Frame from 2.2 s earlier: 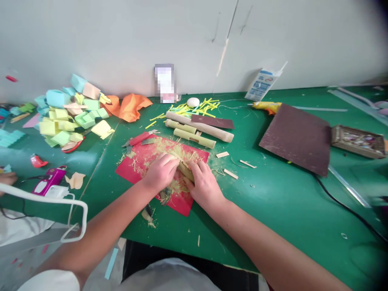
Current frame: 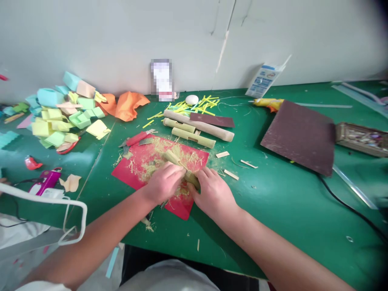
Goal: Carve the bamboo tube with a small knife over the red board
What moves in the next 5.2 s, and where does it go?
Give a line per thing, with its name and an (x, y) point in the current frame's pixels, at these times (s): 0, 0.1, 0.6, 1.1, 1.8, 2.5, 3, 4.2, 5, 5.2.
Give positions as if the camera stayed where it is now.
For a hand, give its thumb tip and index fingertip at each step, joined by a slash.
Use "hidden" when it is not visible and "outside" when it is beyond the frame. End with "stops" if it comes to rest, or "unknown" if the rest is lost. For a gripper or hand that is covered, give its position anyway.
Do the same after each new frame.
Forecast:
left hand: (178, 170)/(184, 167) (177, 169)/(183, 167) (173, 163)/(179, 161) (173, 168)/(178, 165) (173, 158)/(178, 155) (183, 167)/(188, 165) (181, 173)/(188, 169) (176, 163)/(183, 161) (152, 144)/(157, 143) (157, 143)/(161, 146)
right hand: (193, 182)/(196, 182) (193, 182)/(196, 182) (193, 181)/(196, 182) (193, 181)/(196, 182) (192, 178)/(196, 177) (192, 179)/(195, 178) (191, 181)/(195, 180) (190, 182)/(194, 179) (199, 175)/(196, 168) (204, 171)/(199, 163)

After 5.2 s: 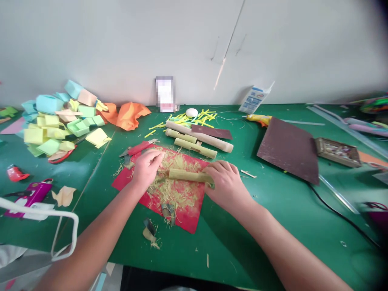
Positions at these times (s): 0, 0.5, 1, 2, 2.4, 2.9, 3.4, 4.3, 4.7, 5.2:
short green bamboo tube: (190, 176) (184, 175) (181, 178) (180, 178) (180, 179) (180, 178) (182, 179) stops
small knife blade: hidden hidden (163, 165) (166, 174) (166, 176) (170, 174) (172, 175) (169, 175) (173, 174) (175, 174)
left hand: (163, 154)/(166, 157) (162, 155)/(164, 157) (163, 164)/(164, 160) (171, 178)/(166, 179) (172, 178)/(166, 178) (173, 176)/(166, 176) (174, 177)/(168, 177) stops
right hand: (208, 182)/(203, 174) (183, 182)/(180, 174) (179, 182)/(179, 174) (180, 182)/(180, 175) (181, 182)/(181, 177) (180, 182)/(181, 177) (181, 181)/(182, 177) stops

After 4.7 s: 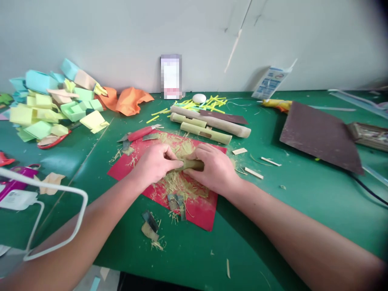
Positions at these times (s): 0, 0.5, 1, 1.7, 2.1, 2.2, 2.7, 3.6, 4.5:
small knife blade: (179, 160) (182, 160) (174, 151) (176, 162) (168, 154) (170, 154) (172, 157) (171, 160) (176, 159)
left hand: (182, 163)/(173, 164) (185, 162)/(175, 163) (173, 152)/(172, 151) (180, 167)/(177, 160) (169, 145)/(169, 152) (169, 147)/(171, 151) (177, 160)/(176, 154) (181, 163)/(174, 164) (182, 162)/(175, 164)

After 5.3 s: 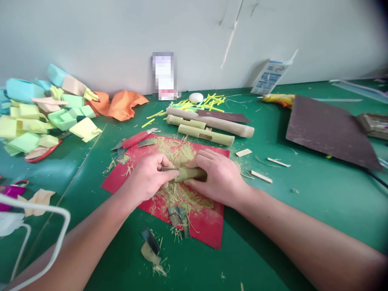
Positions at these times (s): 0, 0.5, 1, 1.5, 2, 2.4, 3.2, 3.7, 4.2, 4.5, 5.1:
small knife blade: (170, 169) (178, 165) (175, 167) (172, 163) (172, 170) (181, 170) (185, 169) (175, 174) (187, 170) (181, 171) (176, 168)
left hand: (182, 170)/(174, 172) (184, 169)/(180, 166) (178, 168)/(179, 167) (173, 161)/(174, 165) (178, 171)/(180, 170) (179, 172)/(185, 171) (179, 172)/(186, 171) (179, 172)/(185, 173) (184, 172)/(189, 171) (178, 173)/(185, 171) (173, 169)/(181, 167)

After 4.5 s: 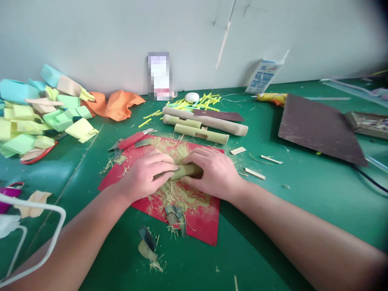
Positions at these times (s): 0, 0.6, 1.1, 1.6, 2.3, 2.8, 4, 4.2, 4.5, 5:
short green bamboo tube: (187, 171) (183, 169) (188, 174) (189, 177) (192, 176) (190, 178) (191, 176) stops
small knife blade: (176, 170) (171, 167) (173, 175) (173, 184) (183, 179) (177, 185) (178, 182) (179, 182) (181, 180) (183, 178)
left hand: (172, 172)/(180, 170) (167, 168)/(175, 166) (167, 179)/(177, 176) (170, 188)/(179, 183) (174, 187)/(185, 184) (176, 186)/(186, 183) stops
right hand: (184, 177)/(185, 166) (186, 175)/(183, 164) (187, 181)/(190, 169) (187, 186)/(192, 173) stops

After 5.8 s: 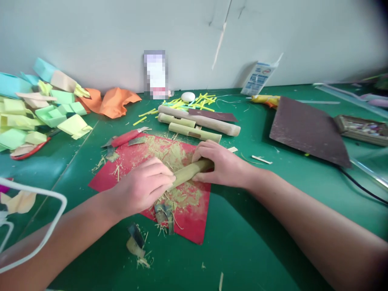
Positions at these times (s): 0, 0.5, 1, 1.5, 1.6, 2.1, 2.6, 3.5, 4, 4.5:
small knife blade: hidden hidden hidden hidden hidden hidden (163, 179) (170, 183) hidden hidden
left hand: (175, 181)/(180, 183) (170, 184)/(177, 182) (168, 184)/(176, 183) (171, 182)/(176, 184) (183, 175)/(185, 180) (170, 182)/(178, 182) (157, 186)/(167, 183) (169, 184)/(177, 184) (170, 184)/(177, 184) (174, 182)/(180, 183)
right hand: (195, 176)/(198, 165) (193, 177)/(196, 165) (193, 177)/(198, 165) (193, 177)/(197, 165) (193, 177)/(197, 165) (192, 176)/(197, 165) (192, 173)/(190, 162) (187, 180)/(186, 170) stops

